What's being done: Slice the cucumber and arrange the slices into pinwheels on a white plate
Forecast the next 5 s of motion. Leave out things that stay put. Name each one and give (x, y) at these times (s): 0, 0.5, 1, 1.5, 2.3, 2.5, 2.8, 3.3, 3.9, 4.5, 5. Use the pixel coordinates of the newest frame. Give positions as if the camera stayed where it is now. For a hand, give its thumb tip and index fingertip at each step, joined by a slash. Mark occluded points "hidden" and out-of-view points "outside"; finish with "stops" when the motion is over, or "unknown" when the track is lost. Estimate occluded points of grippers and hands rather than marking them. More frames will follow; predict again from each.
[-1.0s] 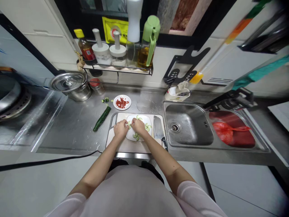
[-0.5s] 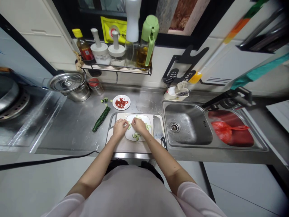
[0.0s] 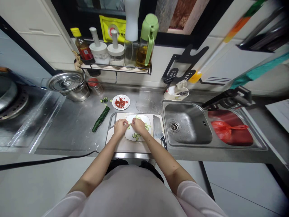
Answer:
left hand: (128, 124)/(127, 124) (126, 122)/(126, 121) (127, 124)/(126, 122) (127, 124)/(126, 123) (128, 124)/(127, 122) (128, 124)/(127, 122) (127, 124)/(126, 122) (116, 126)/(115, 124) (119, 134)/(117, 131) stops
right hand: (132, 123)/(133, 123) (137, 121)/(137, 121) (133, 127)/(129, 125) (132, 128)/(129, 126) (135, 129)/(132, 129) (135, 129)/(132, 129) (136, 128)/(132, 126) (159, 125)/(157, 122) (158, 116)/(156, 114) (128, 100)/(127, 101) (125, 100)/(125, 100)

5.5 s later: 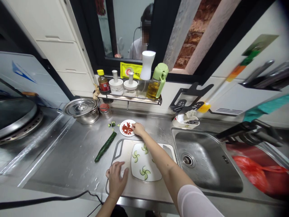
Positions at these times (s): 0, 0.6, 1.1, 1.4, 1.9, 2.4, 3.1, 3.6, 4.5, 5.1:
small red chili piece: hidden hidden hidden hidden hidden (129, 133) (136, 135) (140, 140) (146, 149) (146, 149)
left hand: (125, 168)/(124, 163) (124, 147)/(123, 143) (130, 129)/(129, 129) (128, 129)/(128, 128) (129, 129)/(127, 128) (129, 131)/(128, 129) (136, 135)/(135, 135) (139, 137)/(139, 139) (145, 148)/(144, 149) (144, 147)/(144, 147)
right hand: (133, 128)/(132, 129) (131, 127)/(133, 129) (131, 129)/(132, 130) (131, 129)/(132, 129) (135, 129)/(136, 129) (135, 129)/(133, 128) (137, 134)/(134, 134) (142, 138)/(139, 138) (147, 148)/(146, 149) (146, 148)/(147, 148)

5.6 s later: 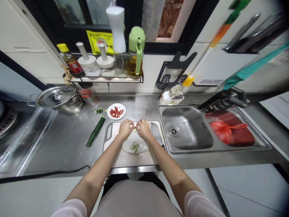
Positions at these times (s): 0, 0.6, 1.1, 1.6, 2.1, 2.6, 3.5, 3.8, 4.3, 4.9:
small red chili piece: hidden hidden hidden hidden hidden (116, 115) (136, 129) (140, 134) (141, 136) (147, 134)
left hand: (134, 126)/(133, 125) (132, 125)/(133, 124) (129, 129)/(129, 128) (109, 115)/(109, 115) (111, 114)/(111, 115) (116, 115)/(116, 115) (135, 130)/(134, 129) (139, 134)/(138, 133) (141, 136)/(141, 135) (136, 133)/(137, 131)
right hand: (136, 126)/(136, 126) (137, 126)/(137, 126) (141, 125)/(140, 125) (145, 136)/(144, 137) (146, 138)/(145, 138) (146, 136)/(144, 137) (144, 132)/(142, 132) (143, 133)/(142, 133) (144, 135)/(143, 137) (149, 133)/(148, 134)

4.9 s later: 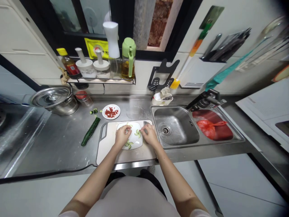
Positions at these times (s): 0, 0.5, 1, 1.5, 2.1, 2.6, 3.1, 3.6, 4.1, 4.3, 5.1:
left hand: (130, 130)/(131, 129) (135, 132)/(137, 132) (136, 132)/(137, 132) (136, 132)/(137, 133) (137, 132)/(138, 132) (137, 132)/(138, 132) (131, 126)/(132, 126) (103, 113)/(103, 113) (106, 113)/(106, 113) (105, 111)/(105, 113) (106, 114)/(106, 113)

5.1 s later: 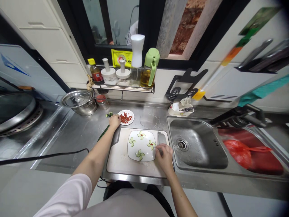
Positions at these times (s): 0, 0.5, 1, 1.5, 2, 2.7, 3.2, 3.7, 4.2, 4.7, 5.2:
small red chili piece: (121, 119) (122, 117) (134, 132) (140, 145) (141, 152) (139, 154) stops
left hand: (120, 119)/(120, 119) (122, 117)/(122, 115) (135, 133)/(134, 131) (140, 146)/(138, 143) (136, 150)/(136, 147) (137, 154)/(137, 153) (138, 153)/(137, 152) (138, 153)/(137, 152) (138, 153)/(137, 152) (136, 151)/(136, 151) (132, 145)/(132, 145)
right hand: (158, 149)/(156, 149) (156, 148)/(154, 149) (146, 140)/(143, 139) (143, 145)/(141, 145) (143, 150)/(143, 152) (142, 154)/(142, 156) (142, 154)/(141, 156) (142, 154)/(142, 155) (142, 154)/(142, 155) (145, 151)/(144, 152) (153, 152)/(152, 153)

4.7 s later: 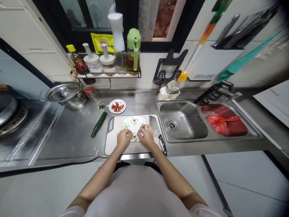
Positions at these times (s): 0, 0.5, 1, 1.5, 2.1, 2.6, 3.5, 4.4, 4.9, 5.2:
small red chili piece: hidden hidden hidden hidden (113, 108) (116, 106) (127, 121) (128, 123) (127, 126) (126, 127)
left hand: (131, 134)/(131, 134) (127, 129)/(127, 129) (115, 113)/(115, 113) (112, 107)/(112, 107) (111, 108)/(112, 107) (117, 105)/(115, 105) (125, 122)/(126, 117) (121, 123)/(122, 119) (123, 126)/(123, 124) (124, 126)/(124, 124)
right hand: (139, 132)/(138, 133) (146, 131)/(145, 132) (145, 132)/(145, 134) (145, 131)/(145, 133) (146, 131)/(145, 133) (145, 129)/(144, 131) (129, 119)/(128, 120) (130, 122)/(129, 124) (128, 125)/(129, 127) (129, 125)/(129, 127)

